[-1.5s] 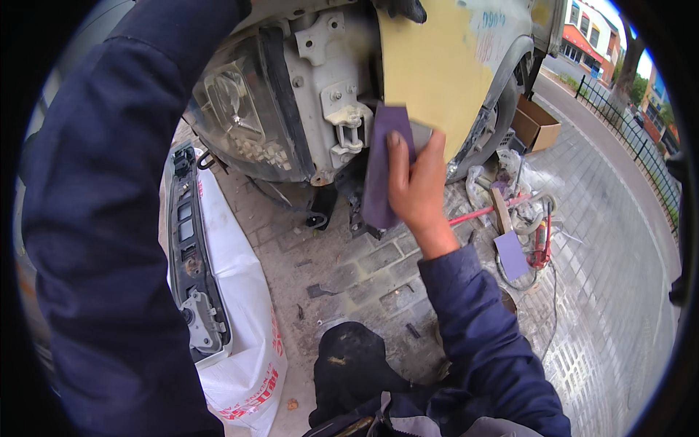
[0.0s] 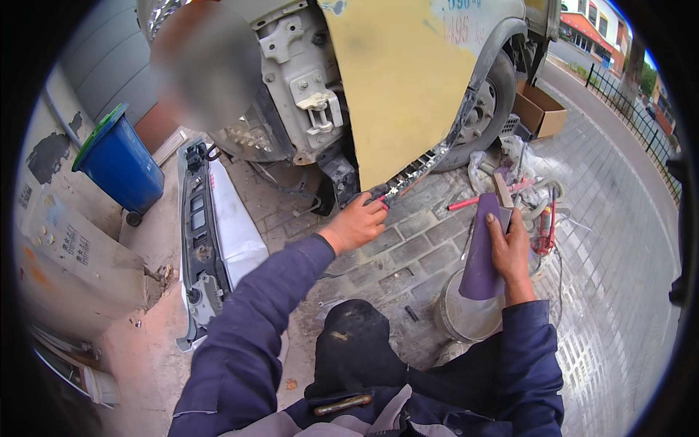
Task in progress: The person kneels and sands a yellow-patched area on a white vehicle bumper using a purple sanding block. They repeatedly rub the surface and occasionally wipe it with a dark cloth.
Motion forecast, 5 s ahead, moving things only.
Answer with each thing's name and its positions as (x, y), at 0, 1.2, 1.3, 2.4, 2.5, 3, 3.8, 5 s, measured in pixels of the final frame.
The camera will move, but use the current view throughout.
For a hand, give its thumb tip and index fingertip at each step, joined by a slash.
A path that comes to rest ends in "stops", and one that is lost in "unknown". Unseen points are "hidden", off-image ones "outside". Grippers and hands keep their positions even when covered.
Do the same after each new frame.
purple sandpaper-wrapped sanding block: (484, 245) (480, 269) (480, 270) (478, 269) (479, 271) (525, 269) (481, 237) (377, 182)
dark gray cloth with pink patch: (377, 201) (456, 306) (458, 307) (452, 302) (452, 301) (476, 304) (453, 146) (363, 15)
left hand: (376, 227)/(375, 225) (476, 282)/(482, 280) (476, 283)/(483, 280) (479, 284)/(483, 262) (481, 284)/(485, 262) (476, 311)/(475, 296) (424, 139)/(458, 133) (372, 18)/outside
right hand: (490, 214)/(501, 215) (486, 252)/(493, 228) (484, 258)/(489, 228) (473, 269)/(477, 249) (477, 265)/(482, 248) (529, 251)/(544, 236) (485, 208)/(495, 198) (391, 164)/(412, 163)

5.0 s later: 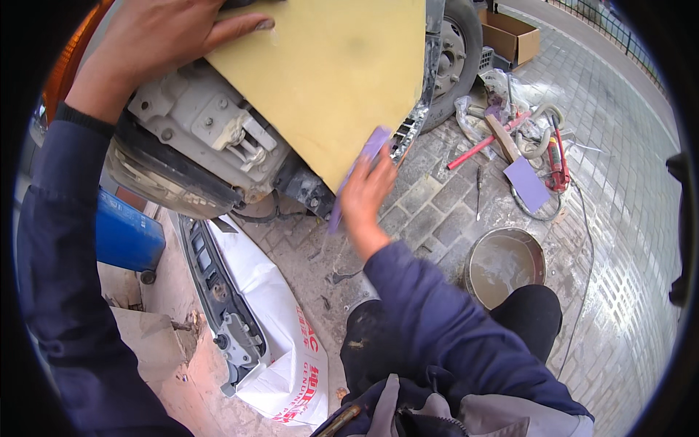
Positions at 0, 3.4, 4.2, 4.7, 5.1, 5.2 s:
purple sandpaper-wrapped sanding block: (356, 177) (358, 177) (342, 201) (331, 210) (338, 184) (372, 154)
dark gray cloth with pink patch: (238, 3) hidden outside outside stops
right hand: (365, 152)/(390, 141) (371, 161)/(368, 167) (359, 175)/(364, 178) (349, 175)/(367, 164) (359, 151)/(370, 149) (382, 132)/(384, 137)

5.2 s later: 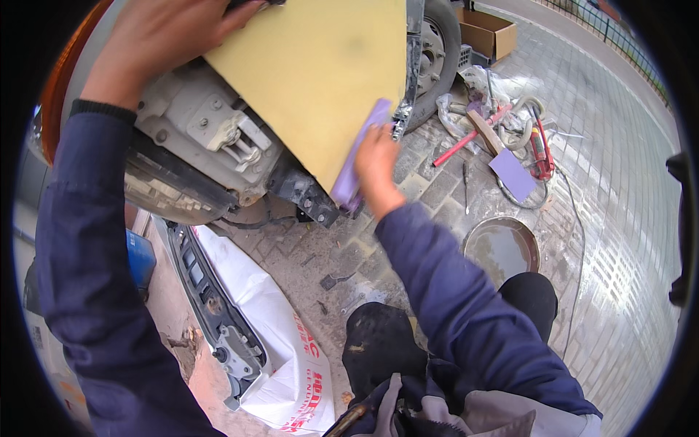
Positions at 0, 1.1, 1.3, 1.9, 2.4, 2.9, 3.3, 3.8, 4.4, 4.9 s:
purple sandpaper-wrapped sanding block: (360, 154) (338, 179) (371, 151) (349, 167) (371, 144) (350, 174) (338, 169) (333, 159) (373, 101) (352, 123)
dark gray cloth with pink patch: (253, 3) hidden hidden hidden hidden hidden (278, 0) outside stops
right hand: (369, 131)/(371, 137) (350, 147)/(370, 133) (375, 127)/(382, 126) (363, 136)/(376, 128) (375, 132)/(384, 124) (361, 146)/(371, 133) (349, 140)/(362, 118) (347, 129)/(367, 104) (381, 77)/(389, 71) (353, 110)/(370, 85)

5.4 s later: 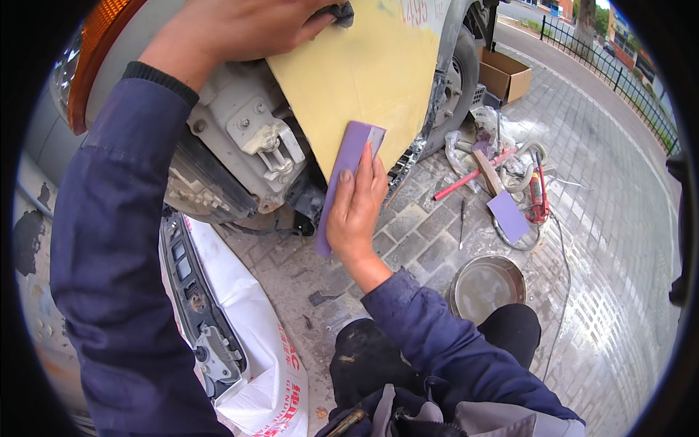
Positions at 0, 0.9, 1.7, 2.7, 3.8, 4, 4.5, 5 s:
purple sandpaper-wrapped sanding block: (346, 184) (342, 186) (336, 184) (380, 140) (342, 190) (391, 155) (378, 161) (344, 187)
right hand: (361, 157)/(383, 130) (354, 160)/(372, 134) (345, 159)/(370, 136) (388, 119)/(404, 116) (357, 161)/(382, 141) (399, 135)/(408, 134) (389, 138)/(403, 132) (357, 158)/(382, 140)

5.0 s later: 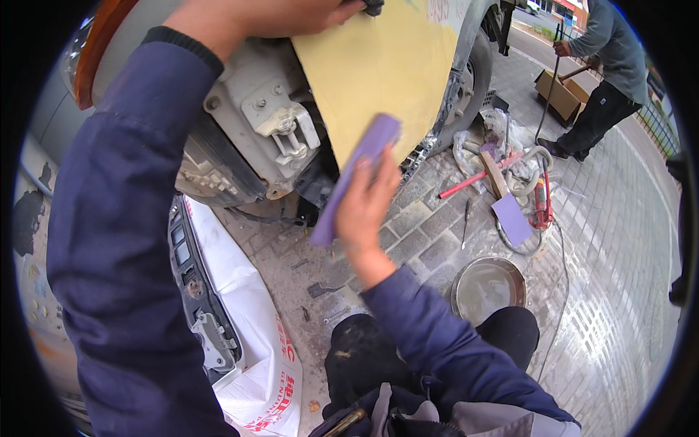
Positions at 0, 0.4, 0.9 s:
purple sandpaper-wrapped sanding block: (354, 178) (366, 170) (354, 180)
dark gray cloth with pink patch: (371, 7) outside outside
left hand: outside (360, 3)/outside (348, 9)/outside
right hand: (369, 150)/(395, 133) (372, 157)/(393, 142) (346, 174)/(370, 153)

